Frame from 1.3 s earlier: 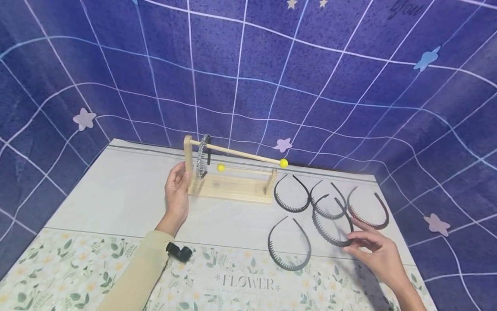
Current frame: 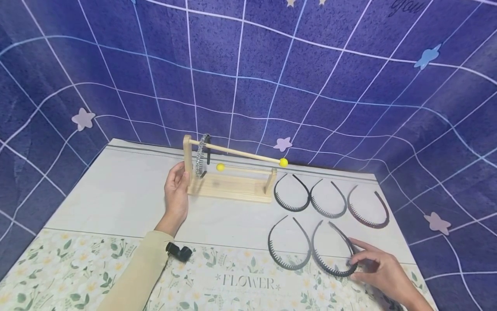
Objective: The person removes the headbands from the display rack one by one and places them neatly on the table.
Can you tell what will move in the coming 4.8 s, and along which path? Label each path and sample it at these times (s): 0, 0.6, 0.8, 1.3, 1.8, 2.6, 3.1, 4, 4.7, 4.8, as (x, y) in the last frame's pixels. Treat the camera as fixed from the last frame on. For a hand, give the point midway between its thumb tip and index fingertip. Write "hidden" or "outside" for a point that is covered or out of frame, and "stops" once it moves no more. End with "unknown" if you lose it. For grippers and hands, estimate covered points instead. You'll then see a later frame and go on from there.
right hand: (345, 270) (343, 270) (343, 261) (335, 235) (315, 220) (281, 202) (260, 188) (219, 176) (197, 168) (194, 168)

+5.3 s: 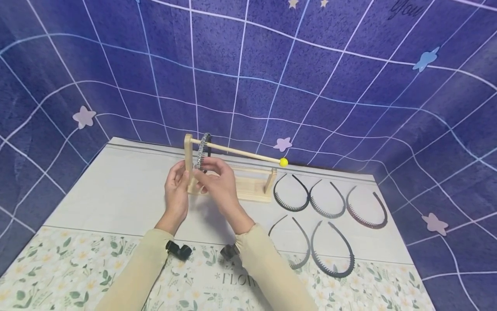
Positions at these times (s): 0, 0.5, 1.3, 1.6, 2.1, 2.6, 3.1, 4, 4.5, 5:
black headband with silver rhinestones: (203, 154) (205, 151) (212, 143) (219, 144) (240, 144) (263, 146) (280, 147) (311, 157) (321, 170) (333, 187)
right hand: (192, 166) (193, 164) (198, 156) (205, 156) (226, 154) (249, 154) (267, 153) (299, 164) (316, 182) (335, 200)

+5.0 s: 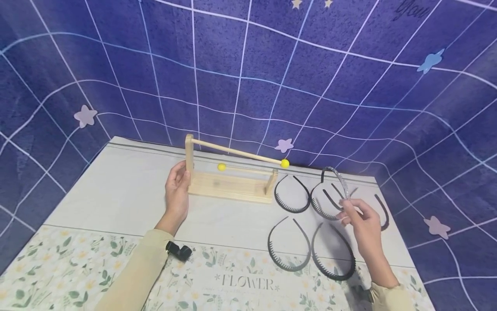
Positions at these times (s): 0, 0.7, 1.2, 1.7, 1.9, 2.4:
black headband with silver rhinestones: (335, 189) (343, 211) (352, 226) (368, 243) (372, 250) (378, 258)
right hand: (336, 203) (348, 234) (354, 251) (374, 267) (380, 272) (388, 282)

